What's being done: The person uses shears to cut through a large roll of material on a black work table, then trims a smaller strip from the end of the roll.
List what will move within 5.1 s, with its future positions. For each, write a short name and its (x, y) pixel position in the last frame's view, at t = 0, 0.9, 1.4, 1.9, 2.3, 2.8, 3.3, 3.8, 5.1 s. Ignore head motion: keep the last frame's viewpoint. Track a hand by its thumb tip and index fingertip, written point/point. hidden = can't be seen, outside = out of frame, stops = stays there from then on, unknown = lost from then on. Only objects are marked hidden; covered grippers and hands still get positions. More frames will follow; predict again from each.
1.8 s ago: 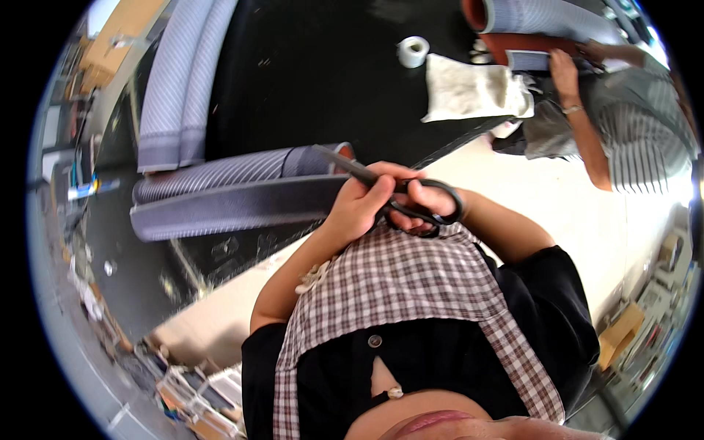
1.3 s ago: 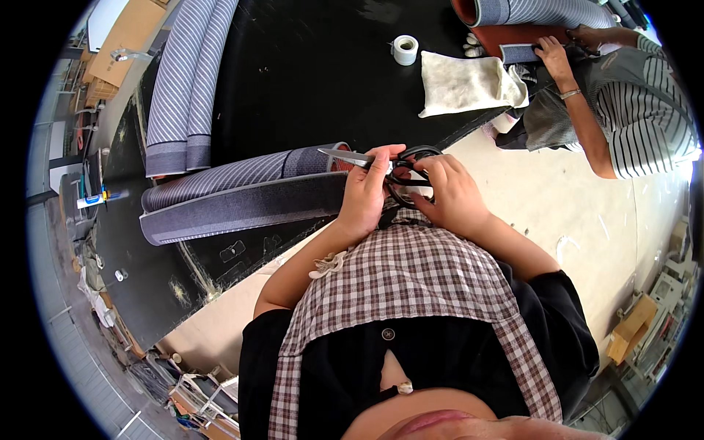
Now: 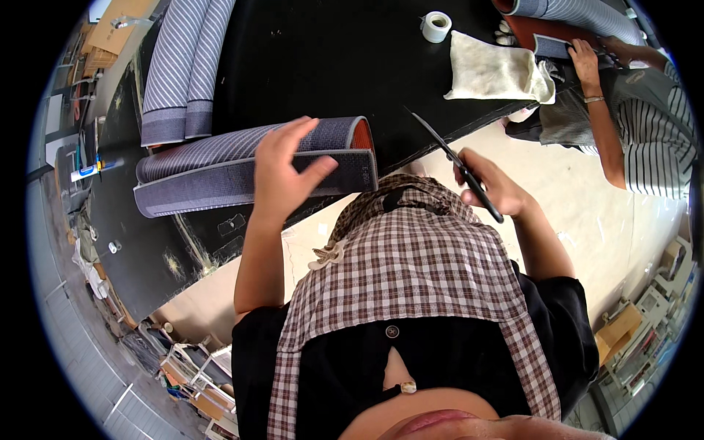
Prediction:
large black-handled shears: (458, 163) (422, 186) (423, 185) (423, 186) (420, 186) (421, 187) (420, 185) (422, 180) (426, 182)
rolled striped mat with orange backing: (251, 165) (270, 160) stops
left hand: (335, 157)/(319, 127) (367, 190)/(357, 185) (368, 188)/(359, 183) (372, 190)/(357, 185) (367, 189)/(357, 185) (373, 189)/(360, 185) (371, 186)/(358, 183) (369, 190)/(356, 184) (371, 188)/(344, 196)
right hand: (460, 199)/(460, 175) (437, 210)/(453, 166) (436, 210)/(449, 166) (434, 210)/(451, 165) (434, 207)/(452, 164) (435, 208)/(452, 166) (434, 205)/(451, 164) (434, 205)/(451, 166) (439, 203)/(457, 160)

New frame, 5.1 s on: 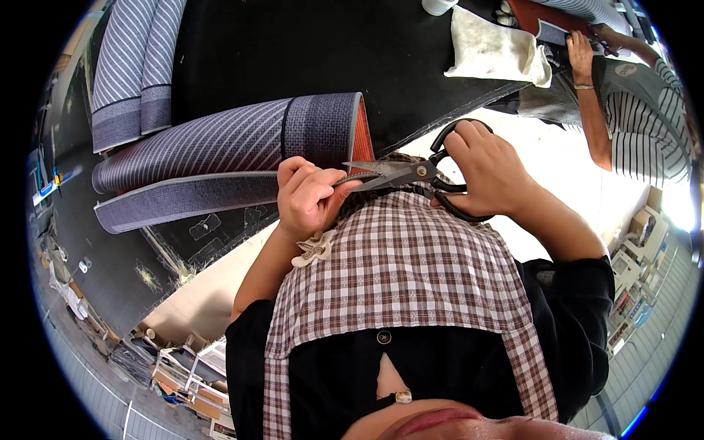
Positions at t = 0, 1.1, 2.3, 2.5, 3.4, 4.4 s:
left hand: (359, 182)/(329, 193) (362, 183)/(330, 198) (362, 189)/(333, 199) (364, 190)/(336, 199) (342, 188)/(328, 179) (363, 179)/(346, 172)

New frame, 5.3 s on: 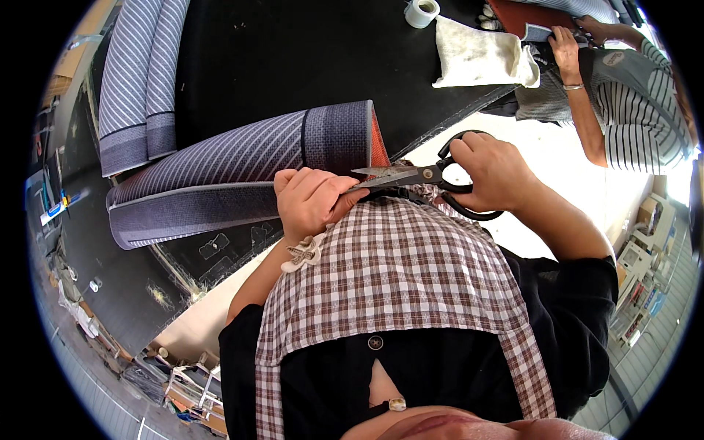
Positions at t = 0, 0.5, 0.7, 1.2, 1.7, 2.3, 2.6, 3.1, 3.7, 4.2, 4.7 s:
right hand: (444, 193)/(459, 156) (440, 194)/(456, 152) (440, 194)/(458, 153) (443, 192)/(465, 148) (447, 188)/(463, 143) (451, 191)/(461, 147) (448, 197)/(463, 151) (446, 191)/(464, 147) (450, 183)/(463, 146) (449, 183)/(465, 140) (456, 185)/(471, 148)

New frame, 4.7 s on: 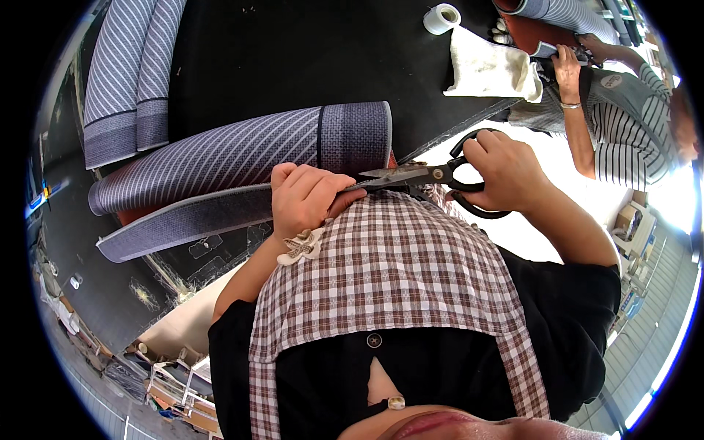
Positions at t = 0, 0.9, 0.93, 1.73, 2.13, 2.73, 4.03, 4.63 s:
large black-handled shears: (438, 174) (460, 155) (461, 156) (451, 200) (423, 187) (421, 179) (411, 187) (443, 185)
rolled striped mat with orange backing: (246, 169) (248, 168) (247, 168) (258, 180) (252, 182) stops
left hand: (365, 191)/(349, 184) (365, 182)/(353, 170) (365, 182)/(353, 171) (372, 200)/(371, 195) (356, 201)/(353, 197) (354, 199)/(339, 201) (360, 201)/(332, 199) (345, 192)/(334, 190)
right hand: (457, 189)/(474, 156) (467, 176)/(491, 136) (466, 179)/(489, 139) (462, 212)/(478, 187) (445, 193)/(455, 171) (444, 190)/(451, 162) (425, 207)/(440, 167) (449, 215)/(460, 174)

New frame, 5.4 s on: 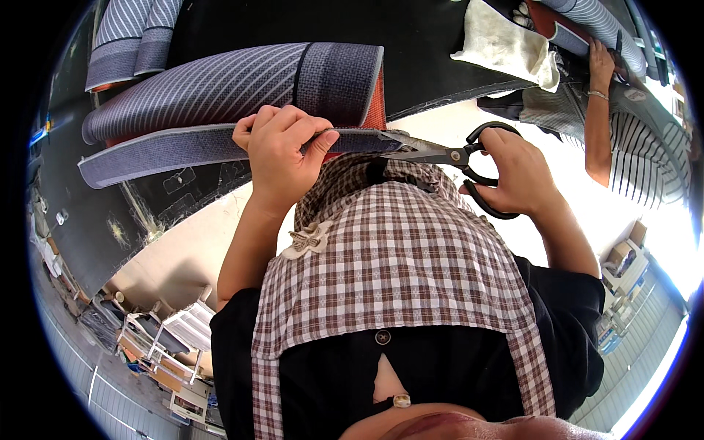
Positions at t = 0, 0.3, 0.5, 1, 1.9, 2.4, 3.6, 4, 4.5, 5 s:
large black-handled shears: (455, 156) (452, 156) (450, 159) (455, 184) (453, 169) (463, 155) (462, 158) (462, 153) (460, 151) (454, 152)
left hand: (334, 130)/(325, 129) (335, 134)/(324, 130) (337, 144)/(326, 137) (328, 176)/(334, 173) (344, 146)/(337, 144) (344, 130)/(346, 128) (342, 127)/(343, 126) (344, 125)/(345, 125) (344, 124)/(345, 124) (338, 126)/(339, 127)
right hand: (464, 181)/(482, 145) (460, 183)/(480, 147) (457, 189)/(478, 152) (460, 215)/(479, 177) (457, 205)/(482, 171) (471, 185)/(474, 179) (474, 177)/(478, 181) (478, 169)/(479, 179) (476, 164)/(477, 176) (459, 174)/(478, 177)

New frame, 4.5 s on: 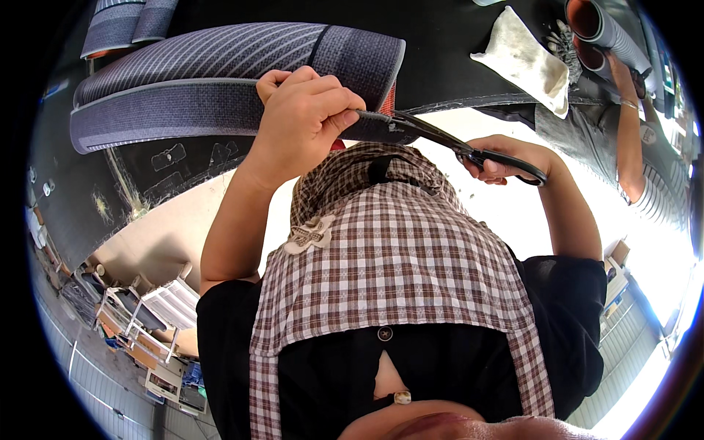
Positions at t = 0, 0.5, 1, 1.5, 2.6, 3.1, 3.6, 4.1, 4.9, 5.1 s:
large black-handled shears: (468, 151) (461, 152) (463, 158) (487, 166) (463, 130) (409, 114) (425, 109) (464, 143) (405, 125) (402, 125)
rolled striped mat with orange backing: (239, 77) (236, 80) (237, 82) (238, 82) (245, 81) (231, 85) (236, 84) (255, 81) stops
small gray scrap of edge trim: hidden hidden hidden (425, 107) (305, 101) (299, 109) hidden hidden hidden hidden
left hand: (354, 110)/(356, 109) (348, 110)/(350, 112) (354, 116)/(353, 113) (366, 124)/(358, 115) (332, 103)/(336, 107) (293, 103)/(312, 117) (364, 139)/(354, 95) (379, 126)/(378, 119) (374, 119)/(357, 113) (373, 117)/(357, 112)
right hand: (484, 167)/(480, 177) (466, 174)/(480, 178) (468, 182)/(477, 179) (510, 194)/(495, 197) (450, 165)/(471, 143) (379, 136)/(404, 114) (397, 158)/(420, 119) (452, 173)/(490, 140) (431, 140)/(451, 106) (429, 138)/(448, 104)

